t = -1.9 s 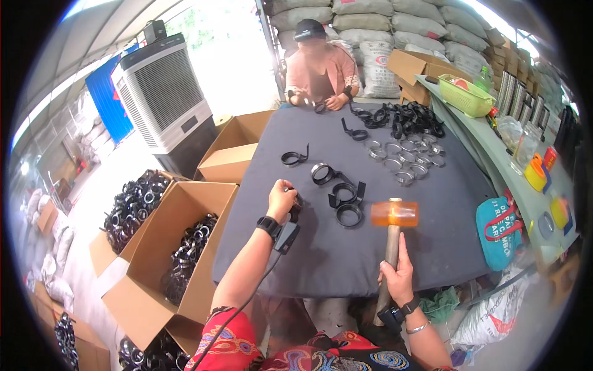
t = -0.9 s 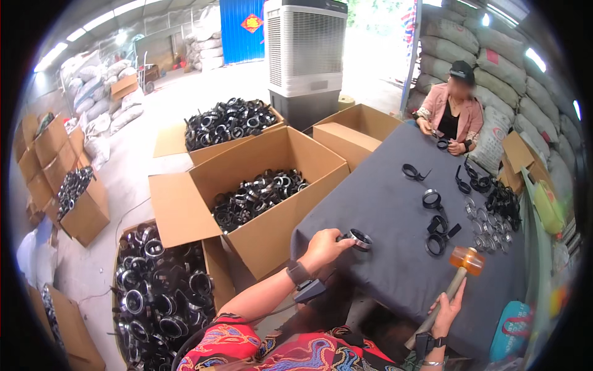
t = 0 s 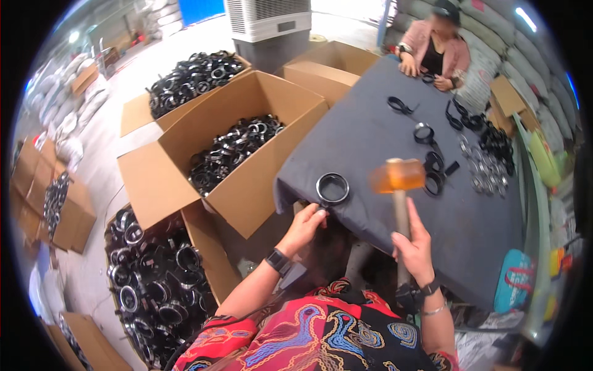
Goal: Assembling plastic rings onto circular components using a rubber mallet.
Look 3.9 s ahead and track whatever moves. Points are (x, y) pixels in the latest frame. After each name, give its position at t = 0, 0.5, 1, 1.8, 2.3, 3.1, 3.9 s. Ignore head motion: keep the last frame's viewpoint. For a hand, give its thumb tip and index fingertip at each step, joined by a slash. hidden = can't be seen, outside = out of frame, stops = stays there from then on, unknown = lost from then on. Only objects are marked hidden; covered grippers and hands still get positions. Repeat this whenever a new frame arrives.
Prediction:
orange rubber mallet with wooden handle: (399, 193) (363, 176) (382, 186) (349, 188) (351, 146) (427, 196) (466, 218)
black ring clamp with metal insert: (333, 188) (335, 195) (333, 191) (329, 196) (335, 189) (285, 146) hidden
left hand: (322, 211)/(326, 217) (325, 216)/(325, 227) (323, 213)/(324, 222) (321, 212)/(322, 223) (327, 213)/(326, 224) (280, 164)/(289, 178) (441, 166)/(442, 156)
right hand: (396, 236)/(409, 200) (365, 210)/(372, 175) (384, 217)/(392, 182) (368, 239)/(364, 198) (361, 194)/(366, 155) (420, 239)/(435, 204) (444, 243)/(466, 227)

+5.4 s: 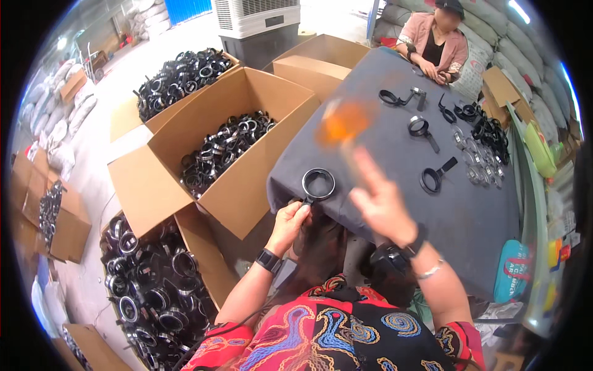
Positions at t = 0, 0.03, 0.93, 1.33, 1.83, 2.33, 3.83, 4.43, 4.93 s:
orange rubber mallet with wooden handle: (347, 139) (336, 162) (358, 188) (318, 171) (343, 152) (460, 188) (462, 204) (399, 181) (332, 139)
black ring clamp with metal insert: (431, 180) (431, 180) (431, 180) (431, 180) (431, 180) (431, 180) (320, 176) (319, 184) (322, 183)
left hand: (303, 208)/(306, 217) (305, 207)/(308, 216) (306, 203)/(308, 213) (306, 205)/(309, 216) (308, 204)/(310, 212) (249, 140)/(249, 140) (290, 192)/(292, 195) (313, 204)/(314, 215) (312, 205)/(315, 213)
right hand: (354, 192)/(356, 146) (344, 196)/(343, 155) (363, 242)/(367, 203) (336, 221)/(330, 182) (352, 185)/(352, 149) (442, 220)/(463, 195) (444, 227)/(465, 210) (399, 227)/(410, 188) (354, 209)/(353, 146)

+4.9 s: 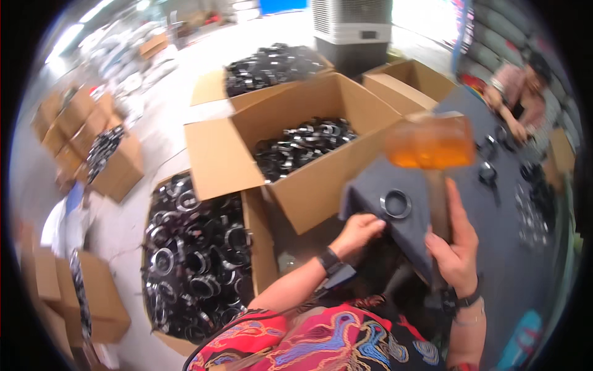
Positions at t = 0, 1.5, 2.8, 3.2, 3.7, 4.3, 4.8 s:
orange rubber mallet with wooden handle: (433, 167) (417, 208) (502, 254) (497, 255) (501, 258) (505, 257) (483, 220)
black ring clamp with metal insert: (487, 173) (487, 173) (487, 173) (487, 173) (481, 167) (406, 192) (390, 201)
left hand: (383, 222)/(381, 230) (387, 222)/(385, 230) (410, 137)/(403, 121) (497, 195)/(497, 183) (482, 191)/(483, 189) (380, 208)/(385, 211) (373, 218)/(374, 227)
right hand: (432, 237)/(448, 179) (418, 257)/(422, 223) (479, 277)/(501, 263) (474, 279)/(494, 266) (479, 281)/(499, 269) (486, 277)/(505, 263) (468, 258)/(487, 231)

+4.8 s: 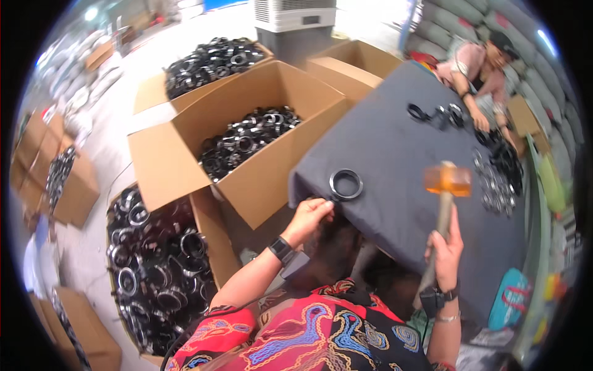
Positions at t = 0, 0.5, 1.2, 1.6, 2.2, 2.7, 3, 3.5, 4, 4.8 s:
orange rubber mallet with wooden handle: (447, 195) (388, 169) (391, 199) (403, 202) (392, 208) (357, 174) (391, 113) (396, 193) (472, 210) (463, 224)
black ring clamp with metal insert: (346, 185) (353, 188) (345, 190) (352, 189) (351, 186) (347, 188) (349, 183) (346, 192) (276, 120) hidden
left hand: (330, 203)/(333, 213) (336, 210)/(336, 219) (342, 204)/(342, 216) (346, 203)/(346, 214) (337, 207)/(335, 218) (335, 206)/(336, 218) (337, 205)/(337, 218) (347, 205)/(346, 217) (287, 134)/(285, 137) (367, 176)/(364, 176)
right hand: (435, 234)/(453, 205) (385, 208)/(395, 175) (395, 236)/(405, 200) (401, 235)/(413, 204) (389, 251)/(400, 216) (368, 224)/(367, 186) (387, 183)/(396, 139) (402, 226)/(411, 192) (454, 238)/(472, 215) (456, 243)/(466, 227)

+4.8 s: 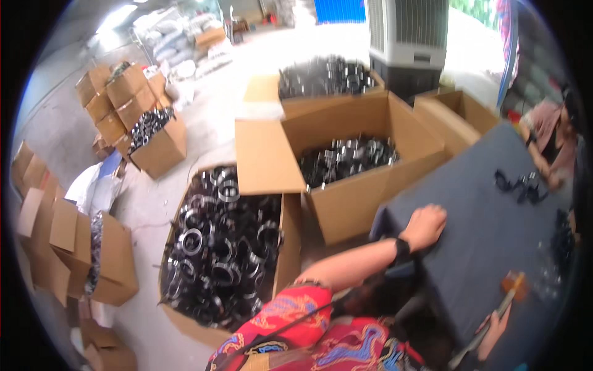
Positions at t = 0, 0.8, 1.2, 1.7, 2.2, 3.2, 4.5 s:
black ring clamp with metal insert: (503, 182) (503, 182) (503, 182) (503, 182) (503, 182) (489, 204) hidden
black ring clamp with metal insert: hidden hidden hidden (540, 200) (500, 261) stops
black ring clamp with metal insert: hidden hidden (539, 189) (522, 209) (514, 223) stops
left hand: (444, 222)/(441, 222) (441, 225)/(440, 224) (436, 227)/(436, 226) (430, 230)/(435, 229) (433, 230)/(436, 229) (436, 225)/(435, 224) (493, 211)/(492, 210)
right hand: (497, 313)/(511, 299) (507, 299)/(522, 285) (526, 234)/(535, 225) (534, 219)/(541, 216) (527, 194)/(531, 191) (497, 216)/(501, 213) (483, 317)/(493, 317)

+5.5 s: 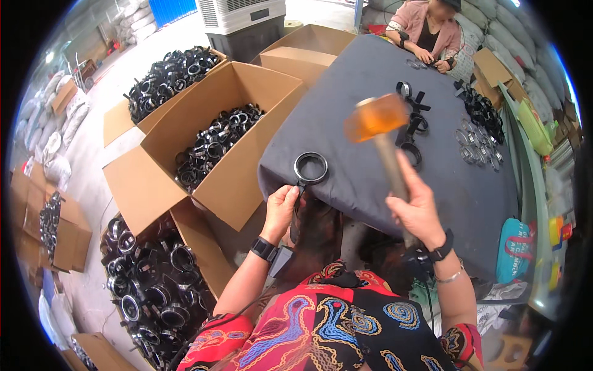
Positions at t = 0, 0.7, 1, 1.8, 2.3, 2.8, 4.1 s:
orange rubber mallet with wooden handle: (383, 136) (383, 96) (356, 163) (309, 157) (355, 101) (441, 147) (461, 186)
black ring clamp with metal insert: (311, 168) (310, 169) (314, 169) (313, 172) (312, 170) (238, 112) hidden
black ring clamp with metal insert: (397, 117) (397, 117) (397, 117) (397, 117) (397, 117) (397, 117) (413, 117)
left hand: (297, 187)/(302, 196) (298, 191)/(303, 201) (300, 188)/(306, 200) (302, 188)/(307, 200) (300, 190)/(304, 202) (236, 125)/(251, 129) (401, 127)/(397, 131)
right hand: (394, 200)/(399, 152) (385, 169)/(395, 123) (362, 211)/(367, 175) (345, 201)/(328, 165) (368, 159)/(372, 115) (430, 204)/(449, 166) (432, 217)/(459, 200)

